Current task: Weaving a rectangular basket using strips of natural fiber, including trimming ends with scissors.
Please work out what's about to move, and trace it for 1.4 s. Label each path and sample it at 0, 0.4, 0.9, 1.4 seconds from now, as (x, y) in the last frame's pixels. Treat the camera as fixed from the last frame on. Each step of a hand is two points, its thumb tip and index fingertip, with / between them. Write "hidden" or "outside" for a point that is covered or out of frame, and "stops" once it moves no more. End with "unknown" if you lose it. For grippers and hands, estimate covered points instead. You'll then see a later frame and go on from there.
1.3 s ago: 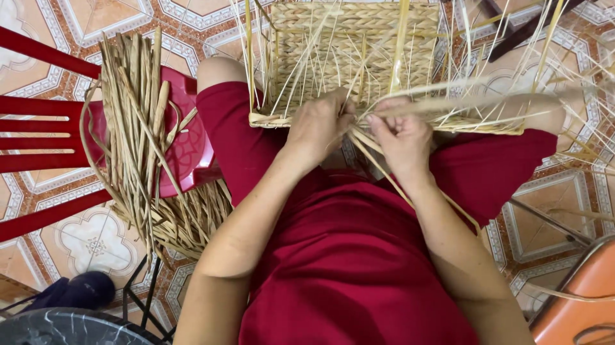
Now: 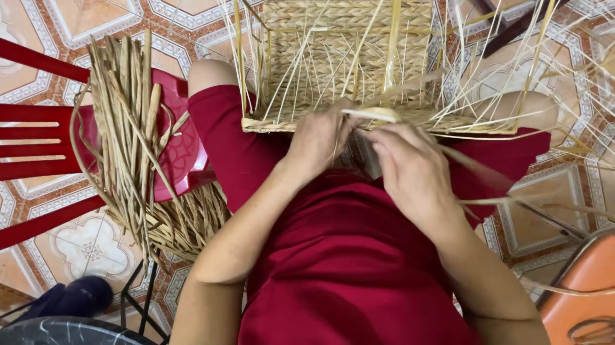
long natural fiber strip: (461, 161) (463, 59) (450, 37) (486, 200)
left hand: (356, 117)/(353, 112) (357, 117)/(352, 112) (354, 107)/(351, 111) (357, 118)/(361, 99)
right hand: (379, 143)/(378, 130) (397, 122)/(403, 98) (380, 128)/(372, 113) (376, 115)/(381, 113)

